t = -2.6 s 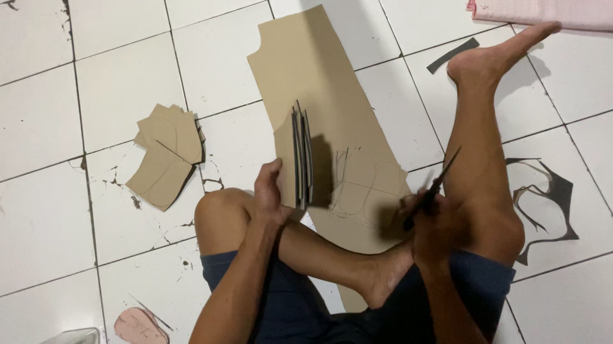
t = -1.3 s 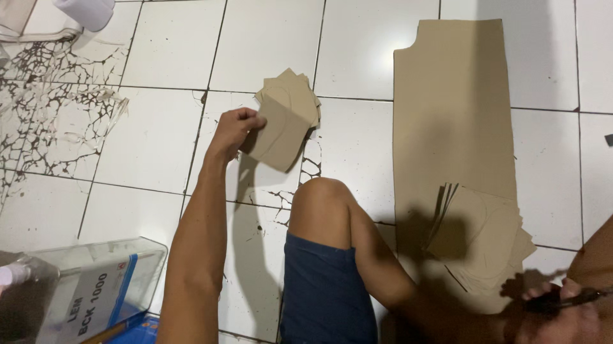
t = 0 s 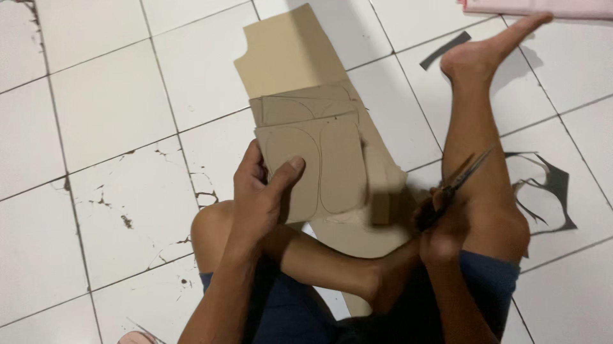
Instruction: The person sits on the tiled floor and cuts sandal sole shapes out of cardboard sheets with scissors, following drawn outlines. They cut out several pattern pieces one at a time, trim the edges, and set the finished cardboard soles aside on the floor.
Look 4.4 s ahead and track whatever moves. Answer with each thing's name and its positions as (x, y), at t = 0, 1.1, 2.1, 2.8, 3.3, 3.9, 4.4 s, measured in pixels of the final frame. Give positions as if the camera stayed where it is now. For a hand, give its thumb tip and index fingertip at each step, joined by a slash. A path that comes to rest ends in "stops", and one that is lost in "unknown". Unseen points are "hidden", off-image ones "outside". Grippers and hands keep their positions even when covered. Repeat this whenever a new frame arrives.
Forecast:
black scissors: (447, 194) (446, 215) (452, 213) (492, 235) (428, 276) outside hidden
stack of traced cardboard sheets: (310, 158) (395, 226) (396, 234) (409, 247) (428, 267) outside hidden
left hand: (297, 162)/(290, 140) (372, 252)/(351, 180) (375, 258)/(377, 201) (394, 264)/(377, 202) (406, 272)/(393, 216) outside unknown
right hand: (441, 193)/(435, 192) (429, 216)/(430, 210) (436, 215)/(429, 212) (452, 239)/(451, 237) (419, 293)/(429, 309) outside unknown

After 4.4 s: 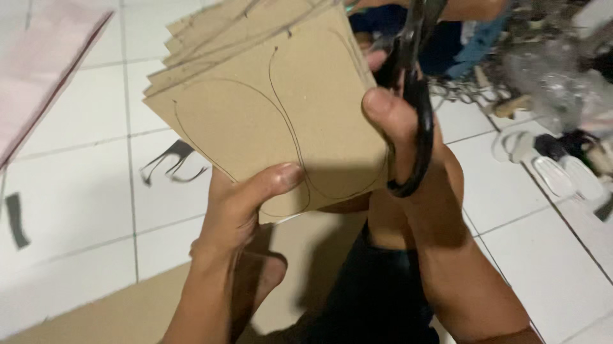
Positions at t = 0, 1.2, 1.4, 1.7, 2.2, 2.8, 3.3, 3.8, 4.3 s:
black scissors: (410, 67) (607, 250) outside outside outside outside outside outside outside
stack of traced cardboard sheets: (278, 110) (585, 192) outside outside outside outside outside outside outside
left hand: (286, 177)/(273, 118) (578, 180)/(587, 174) outside outside outside outside outside outside outside
right hand: (375, 82)/(362, 55) (591, 218)/(581, 238) outside outside outside outside outside outside outside

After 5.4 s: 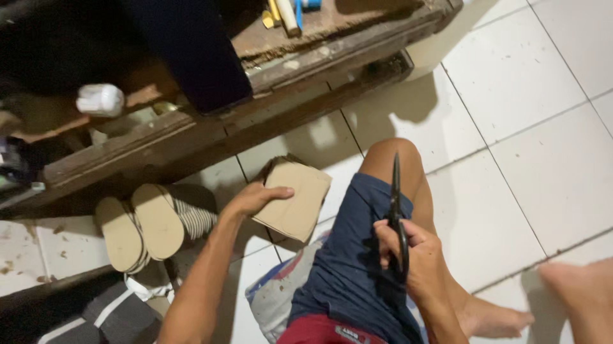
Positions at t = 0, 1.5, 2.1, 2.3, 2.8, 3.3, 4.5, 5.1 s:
black scissors: (396, 215) (448, 209) (539, 310) (537, 324) (533, 327) (520, 323) (504, 336) (518, 331)
tan cardboard sole piece with gray back: hidden (439, 186) (556, 199) (593, 210) (586, 240) (573, 239) (540, 275) (574, 305)
left hand: (293, 190)/(291, 188) (451, 185)/(439, 128) (553, 225)/(543, 222) (581, 251)/(565, 259) (575, 279)/(553, 288) (560, 280)/(534, 292) (540, 286)/(515, 305) (590, 305)/(571, 297)
right hand: (380, 227)/(376, 231) (425, 216)/(423, 218) (551, 326)/(502, 313) outside/(500, 315) outside/(494, 301) outside/(490, 316) (481, 328)/(484, 328) (498, 337)/(500, 315)

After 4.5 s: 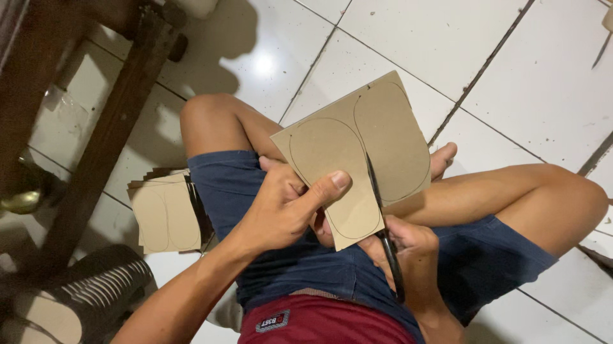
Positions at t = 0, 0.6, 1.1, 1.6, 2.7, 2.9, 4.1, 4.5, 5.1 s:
black scissors: (382, 225) (391, 213) (386, 221) (390, 225) (377, 222) (387, 217) (385, 224) (382, 223) (376, 217)
tan cardboard sole piece with gray back: (345, 162) (353, 187) (351, 201) (350, 218) (311, 226) (317, 196) (306, 194) (304, 187) (305, 151)
left hand: (339, 178)/(342, 205) (354, 182)/(362, 174) (334, 171)/(349, 181) (346, 182)/(351, 195) (340, 193)/(324, 208) (323, 132)/(338, 157) (335, 191)/(346, 193) (335, 186)/(346, 196) (302, 146)/(308, 143)
right hand: (357, 232)/(364, 227) (373, 230)/(370, 208) (375, 230)/(372, 220) (377, 238)/(371, 226) (367, 252)/(369, 247) (371, 244)/(370, 234) (377, 253)/(360, 226) (375, 256)/(360, 228) (367, 262)/(358, 238)

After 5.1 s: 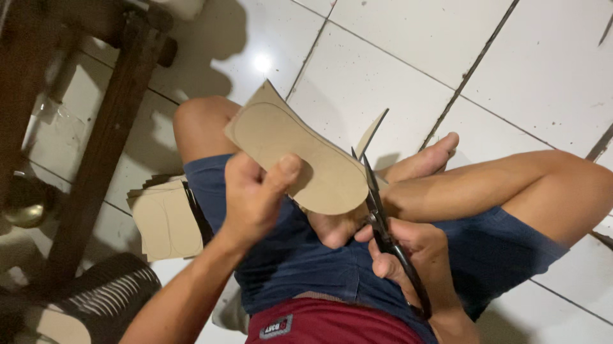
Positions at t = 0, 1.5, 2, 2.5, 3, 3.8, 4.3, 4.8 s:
black scissors: (377, 218) (382, 236) (393, 249) (391, 218) (403, 265) (381, 236) (383, 212) (383, 220)
tan cardboard sole piece with gray back: (299, 155) (334, 195) (342, 201) (362, 234) (365, 256) (330, 267) (319, 201) (312, 207)
left hand: (295, 150)/(302, 145) (335, 190)/(347, 193) (332, 177)/(345, 187) (351, 204)/(369, 198) (356, 217)/(371, 212) (347, 225)/(323, 238) (377, 222)/(358, 186) (337, 197)/(350, 192)
right hand: (370, 266)/(361, 240) (357, 249)/(356, 221) (369, 253)/(374, 241) (399, 238)/(381, 240) (378, 244)/(374, 236) (364, 265)/(358, 230) (370, 249)/(366, 231) (382, 256)/(358, 222)

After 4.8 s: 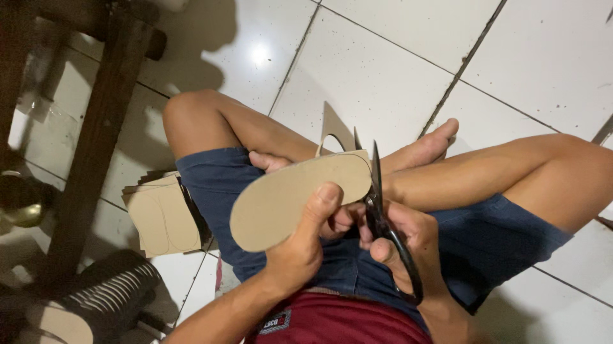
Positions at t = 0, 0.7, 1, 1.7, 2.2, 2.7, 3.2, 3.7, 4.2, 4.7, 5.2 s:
black scissors: (376, 210) (382, 217) (378, 218) (371, 224) (413, 200) (401, 197) (395, 215) (399, 186) (396, 187) (395, 208) (433, 181)
tan cardboard sole piece with gray back: (301, 199) (298, 196) (294, 189) (286, 166) (346, 191) (351, 177) (355, 177) (351, 170) (341, 154) (360, 175) (369, 173)
left hand: (327, 187)/(341, 182) (330, 191)/(339, 205) (327, 194)/(335, 197) (319, 185)/(332, 186) (342, 181)/(345, 148) (333, 168)/(345, 149) (340, 168)/(352, 150) (344, 178)/(353, 153) (336, 147)/(347, 141) (347, 170)/(360, 150) (356, 197)/(373, 177)
right hand: (374, 248)/(352, 213) (387, 257)/(362, 220) (385, 259)/(357, 220) (371, 269)/(366, 244) (374, 233)/(369, 219) (379, 214)/(376, 202) (370, 214)/(374, 215) (387, 197)/(380, 211) (384, 197)/(376, 209) (371, 212)/(368, 203) (415, 192)/(396, 198)

